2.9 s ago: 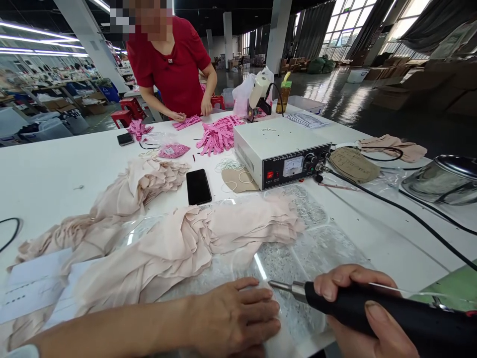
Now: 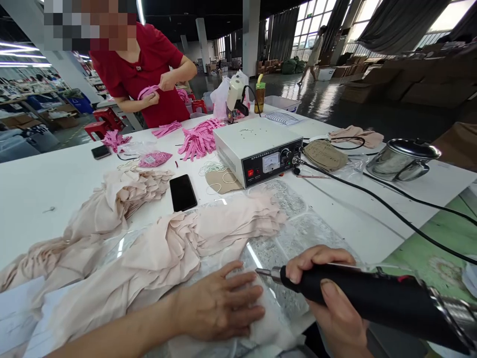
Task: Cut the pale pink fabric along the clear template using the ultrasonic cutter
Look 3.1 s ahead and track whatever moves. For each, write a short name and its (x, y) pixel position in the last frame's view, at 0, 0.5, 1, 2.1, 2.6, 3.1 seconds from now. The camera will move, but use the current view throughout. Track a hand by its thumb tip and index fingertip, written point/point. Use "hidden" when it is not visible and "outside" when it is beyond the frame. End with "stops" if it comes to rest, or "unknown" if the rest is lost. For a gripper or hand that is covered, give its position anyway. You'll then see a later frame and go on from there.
black handheld ultrasonic cutter: (365, 293) (368, 284) (341, 279) hidden (380, 328) (379, 331)
pale pink fabric piece: (262, 328) (267, 320) (266, 333) (269, 332) (272, 330) (273, 332)
left hand: (256, 336)/(262, 313) (264, 341)/(267, 318) (265, 351)/(265, 324) (263, 340)/(267, 322) stops
right hand: (327, 277)/(322, 267) (327, 267)/(320, 258) (322, 264)/(317, 255) unknown

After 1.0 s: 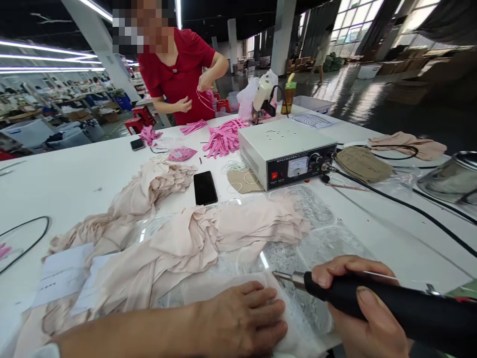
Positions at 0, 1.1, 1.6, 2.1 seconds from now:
black handheld ultrasonic cutter: (380, 301) hidden outside outside
left hand: (278, 355)/(279, 328) (277, 344)/(282, 327) stops

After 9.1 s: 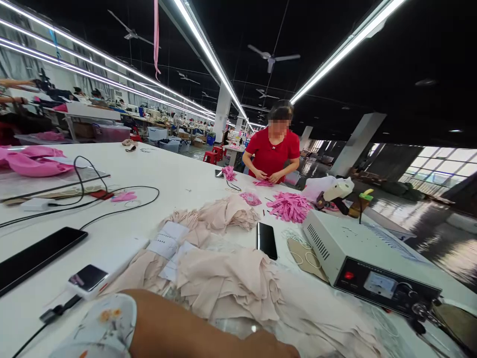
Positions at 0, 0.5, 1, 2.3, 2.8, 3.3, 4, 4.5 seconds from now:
pale pink fabric piece: hidden (265, 331) (241, 263) hidden hidden hidden hidden hidden
pale pink fabric piece: hidden hidden hidden (314, 308) (304, 307) outside outside (266, 347)

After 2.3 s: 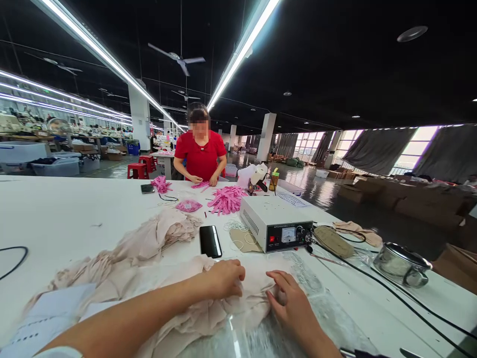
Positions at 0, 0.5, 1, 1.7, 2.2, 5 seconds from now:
pale pink fabric piece: (255, 288) (248, 293) outside outside outside outside
left hand: (245, 288)/(244, 278) (248, 277)/(248, 276) outside outside (245, 314)/(254, 314) outside/(273, 351)
right hand: (271, 292)/(265, 275) (258, 281)/(260, 268) outside/(273, 350) (283, 352)/(264, 333) (280, 302)/(267, 286) unknown

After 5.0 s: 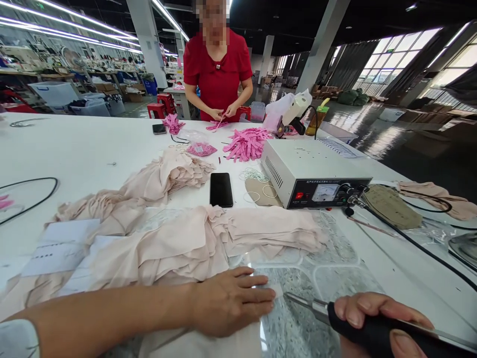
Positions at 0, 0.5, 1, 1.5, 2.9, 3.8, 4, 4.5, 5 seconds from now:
black handheld ultrasonic cutter: hidden hidden (364, 319) (364, 317) (370, 325) (403, 332) (383, 325) (377, 326) (388, 346)
pale pink fabric piece: (231, 343) (230, 346) (230, 346) (231, 346) (230, 344) (249, 345) (247, 348) (246, 353) (247, 355)
left hand: (262, 319)/(271, 309) (262, 319)/(271, 309) (262, 318)/(270, 309) (261, 319)/(270, 309) (263, 322)/(270, 309) (251, 335)/(263, 324) (250, 337)/(263, 325) stops

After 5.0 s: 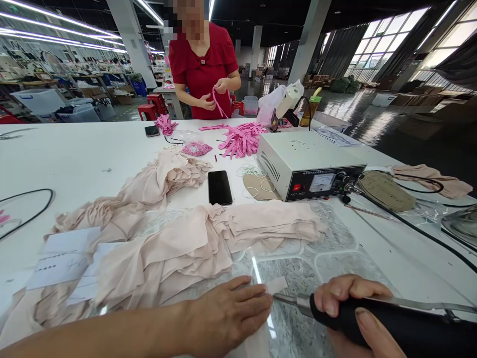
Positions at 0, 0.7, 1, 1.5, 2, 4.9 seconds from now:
black handheld ultrasonic cutter: (384, 323) (396, 322) (400, 327) (457, 347) outside (454, 351)
pale pink fabric piece: (256, 344) (250, 347) (260, 346) (271, 343) (281, 337) (252, 294)
left hand: (258, 330)/(270, 315) (258, 330)/(270, 317) (254, 346)/(261, 330) (264, 332)/(268, 325) (283, 324)/(288, 321) outside/(323, 315)
right hand: (356, 298)/(357, 302) (362, 292)/(363, 293) (372, 299)/(374, 302) (406, 304)/(411, 309) (468, 333)/(461, 331) (434, 324)/(436, 327)

